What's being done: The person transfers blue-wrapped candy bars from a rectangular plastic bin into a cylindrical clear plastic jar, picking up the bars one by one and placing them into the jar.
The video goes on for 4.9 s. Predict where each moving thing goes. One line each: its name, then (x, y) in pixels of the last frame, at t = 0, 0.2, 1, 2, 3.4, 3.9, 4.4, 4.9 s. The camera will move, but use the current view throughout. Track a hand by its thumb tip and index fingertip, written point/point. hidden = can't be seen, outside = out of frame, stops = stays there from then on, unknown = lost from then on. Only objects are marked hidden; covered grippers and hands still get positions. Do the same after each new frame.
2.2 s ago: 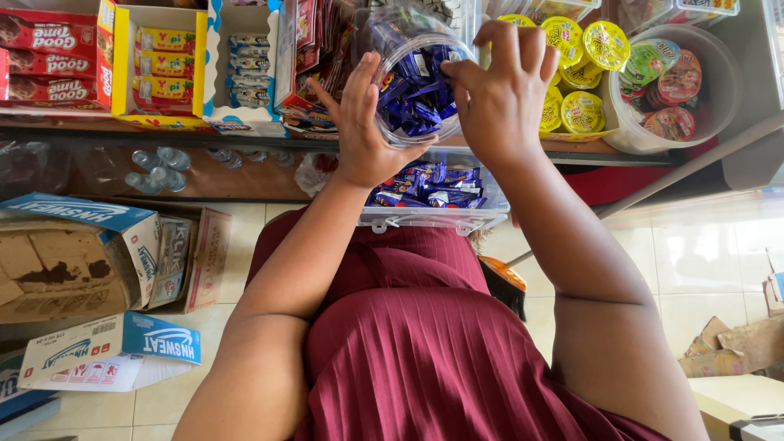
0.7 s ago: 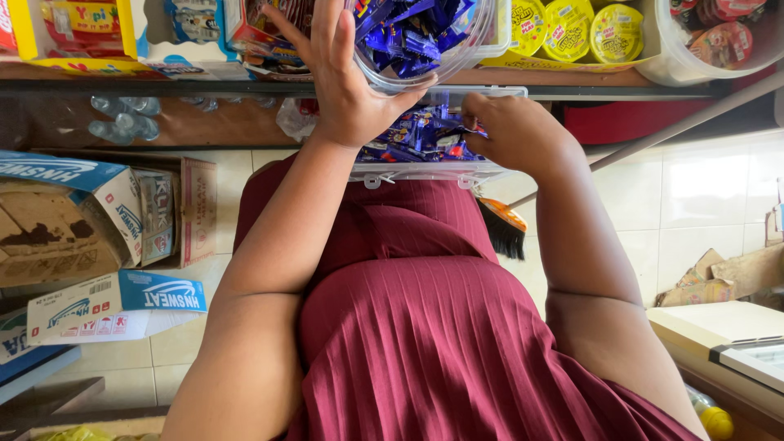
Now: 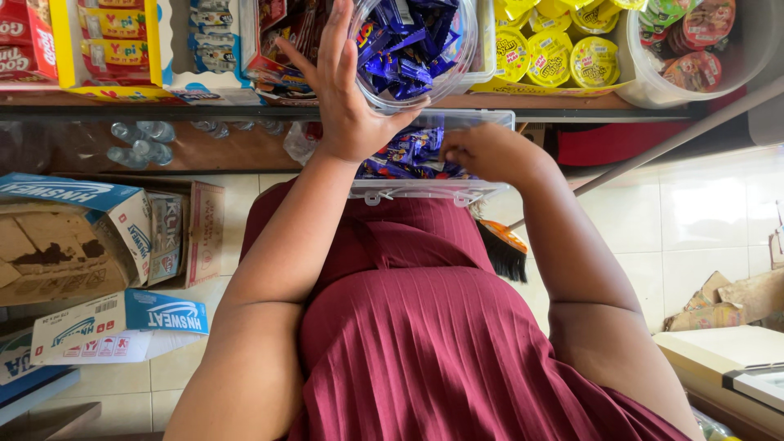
clear cylindrical plastic jar: (412, 44) (411, 42) (405, 24) (405, 27) (403, 26) (405, 28) (408, 28) (415, 44)
blue-wrapped candy bar: hidden (437, 167) (494, 109) (457, 64) (472, 42) (435, 18) hidden hidden
left hand: (429, 97)/(350, 49) (430, 96)/(351, 48) (430, 92)/(349, 40) (431, 92)/(373, 39) (430, 92)/(373, 38) (430, 93)/(376, 38) (430, 88)/(371, 35) (424, 93)/(370, 40)
right hand: (448, 160)/(442, 155) (445, 188)/(442, 162) (511, 113)/(510, 96) (449, 67)/(449, 51) (466, 40)/(482, 41) (434, 34)/(442, 13) (442, 45)/outside (446, 159)/(442, 142)

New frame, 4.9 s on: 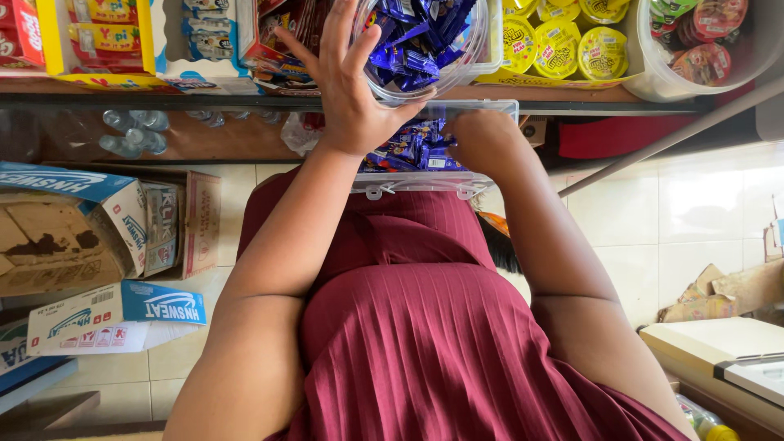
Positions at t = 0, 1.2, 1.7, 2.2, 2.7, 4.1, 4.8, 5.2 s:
clear cylindrical plastic jar: (420, 37) (412, 13) (405, 18) (398, 17) (422, 47) (402, 18) stops
blue-wrapped candy bar: hidden (520, 83) (442, 16) (405, 3) hidden hidden hidden hidden
blue-wrapped candy bar: hidden hidden hidden hidden hidden (469, 30) (424, 21) (416, 5)
left hand: (428, 87)/(375, 33) (429, 85)/(369, 25) (431, 86)/(373, 27) (430, 87)/(371, 25) (418, 93)/(369, 30) (425, 86)/(348, 24) (429, 86)/(368, 30) (429, 87)/(364, 28)
right hand: (448, 154)/(445, 136) (548, 110)/(557, 87) (457, 44)/(455, 20) (430, 16)/outside (469, 115)/(461, 105) (535, 34)/(586, 42) (428, 35)/(438, 44) (425, 16)/(419, 1)

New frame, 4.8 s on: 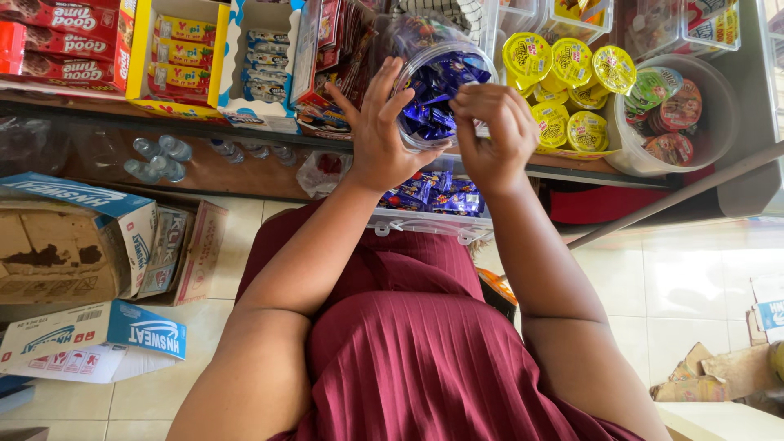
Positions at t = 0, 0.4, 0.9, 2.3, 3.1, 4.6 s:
clear cylindrical plastic jar: (436, 83) (433, 84) (434, 83) (460, 91) (413, 137) (434, 144)
left hand: (449, 140)/(410, 91) (449, 140)/(407, 89) (450, 137)/(402, 78) (378, 68)/(373, 17) (342, 144)/(358, 87) (402, 204)/(346, 105)
right hand: (457, 99)/(466, 106) (457, 85)/(454, 74) (485, 84)/(465, 64) (469, 162)/(537, 49) (473, 154)/(488, 123) (497, 135)/(485, 91)

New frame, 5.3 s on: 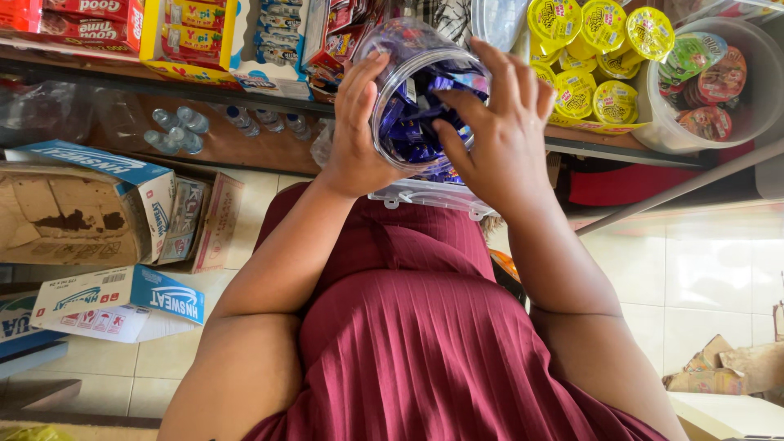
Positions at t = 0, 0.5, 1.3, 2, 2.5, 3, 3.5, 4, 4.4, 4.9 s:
clear cylindrical plastic jar: (419, 100) (416, 113) (422, 112) (443, 98) (444, 105) (448, 102) (446, 102) (440, 103) (443, 104) (452, 105)
blue-wrapped candy bar: hidden hidden hidden (536, 120) (465, 88) (469, 83) hidden hidden hidden hidden
left hand: (439, 145)/(370, 87) (425, 153)/(350, 95) (430, 156)/(353, 93) (453, 146)/(388, 72) (460, 158)/(412, 76) (459, 159)/(413, 95) (461, 158)/(406, 97) (451, 156)/(385, 96) (446, 155)/(383, 95) (452, 156)/(399, 94)
right hand: (441, 127)/(444, 93) (503, 154)/(494, 147) (444, 171)/(446, 150) (565, 143)/(572, 125) (474, 113)/(462, 88) (482, 89)/(486, 82) (495, 111)/(510, 78) (444, 172)/(430, 156) (455, 155)/(445, 129) (677, 118)/(684, 117)

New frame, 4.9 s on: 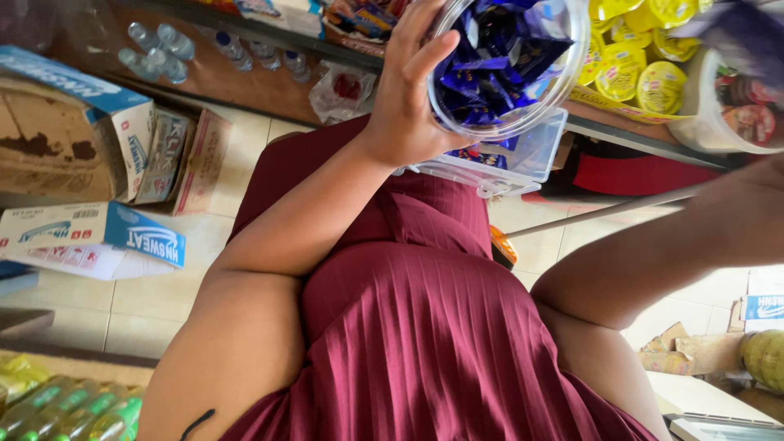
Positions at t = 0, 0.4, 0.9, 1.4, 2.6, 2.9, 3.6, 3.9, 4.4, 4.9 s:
clear cylindrical plastic jar: (505, 61) (512, 62) (512, 63) (500, 75) (508, 69) (509, 63) (512, 54) (520, 63) (523, 71) (511, 77)
blue-wrapped candy bar: (737, 32) (560, 56) (576, 45) (496, 52) hidden hidden hidden hidden hidden hidden
blue-wrapped candy bar: hidden hidden hidden hidden hidden hidden (585, 124) (678, 106) (573, 80) (517, 58)
left hand: (488, 122)/(450, 38) (493, 131)/(468, 47) (506, 132)/(468, 48) (500, 135)/(472, 34) (487, 126)/(443, 17) (492, 127)/(449, 14) (503, 124)/(457, 3) (503, 135)/(474, 16) (499, 140)/(496, 27) (504, 145)/(502, 41)
right hand: (756, 109)/(763, 109) (605, 72)/(622, 87) (624, 58)/(648, 70) (532, 65)/(530, 68) (475, 136)/(460, 123) (453, 154)/(436, 129) (603, 133)/(637, 105) (730, 134)/(774, 135) (580, 110)/(585, 110) (534, 84)/(515, 74)

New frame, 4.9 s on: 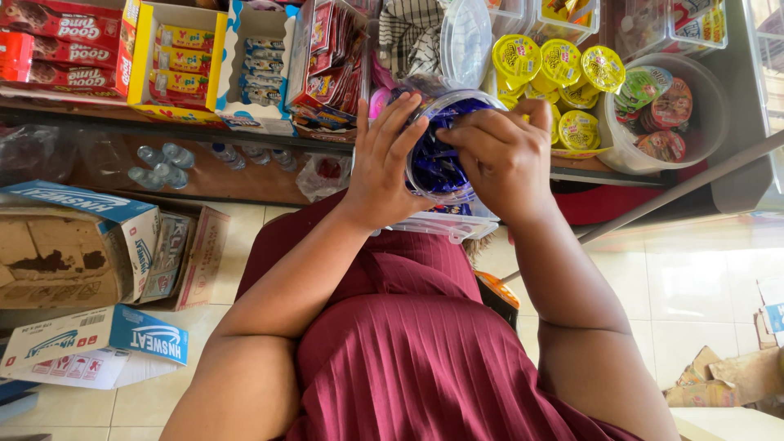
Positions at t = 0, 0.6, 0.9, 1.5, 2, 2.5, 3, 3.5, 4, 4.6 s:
clear cylindrical plastic jar: (441, 141) (441, 132) (441, 137) (438, 136) (440, 138) (442, 144) (452, 146) (445, 135) (452, 122) (446, 103)
blue-wrapped candy bar: hidden hidden hidden hidden (513, 180) (544, 162) (495, 136) (472, 121) (478, 112) hidden
left hand: (453, 192)/(424, 118) (447, 190)/(388, 110) (439, 185)/(382, 107) (445, 188)/(388, 117) (448, 191)/(398, 120) (448, 193)/(406, 130) (449, 193)/(424, 134) (451, 190)/(414, 118) (453, 182)/(416, 96) (454, 166)/(410, 68)
right hand: (459, 143)/(442, 139) (511, 183)/(504, 172) (440, 186)/(419, 166) (405, 161)/(400, 129) (540, 174)/(543, 162) (583, 182)/(602, 182) (521, 157)/(517, 145) (484, 125)/(478, 125) (495, 133)/(484, 115) (482, 85)/(485, 84)

